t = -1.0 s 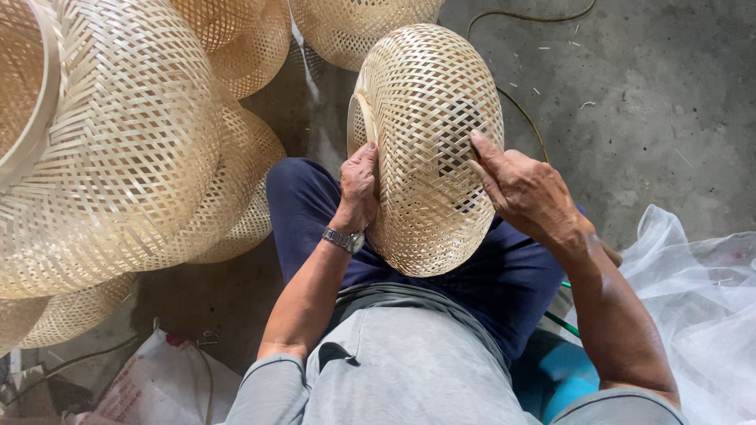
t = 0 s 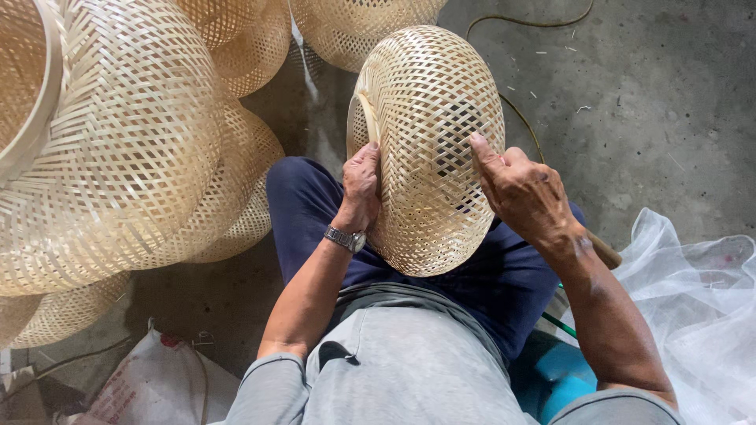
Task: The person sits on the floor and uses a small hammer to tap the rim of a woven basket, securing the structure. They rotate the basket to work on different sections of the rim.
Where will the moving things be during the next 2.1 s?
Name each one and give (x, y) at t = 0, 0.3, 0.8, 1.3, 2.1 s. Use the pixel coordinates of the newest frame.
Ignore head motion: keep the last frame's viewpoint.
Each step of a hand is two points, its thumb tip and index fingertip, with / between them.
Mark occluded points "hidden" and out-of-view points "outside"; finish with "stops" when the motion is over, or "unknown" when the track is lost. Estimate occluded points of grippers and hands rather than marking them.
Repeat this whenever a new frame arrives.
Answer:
woven bamboo basket: (428, 150) (427, 152) (438, 146) (442, 144) (423, 138)
wooden-handled hand tool: (597, 244) (611, 226) (636, 191) (622, 206) (530, 233)
left hand: (372, 144)/(390, 139) (372, 144)/(391, 141) (380, 124)/(396, 127) (380, 125)/(397, 128) (350, 120)/(371, 121)
right hand: (478, 172)/(473, 133) (490, 152)/(486, 112) (505, 166)/(493, 120) (507, 169)/(483, 141) (523, 142)/(504, 140)

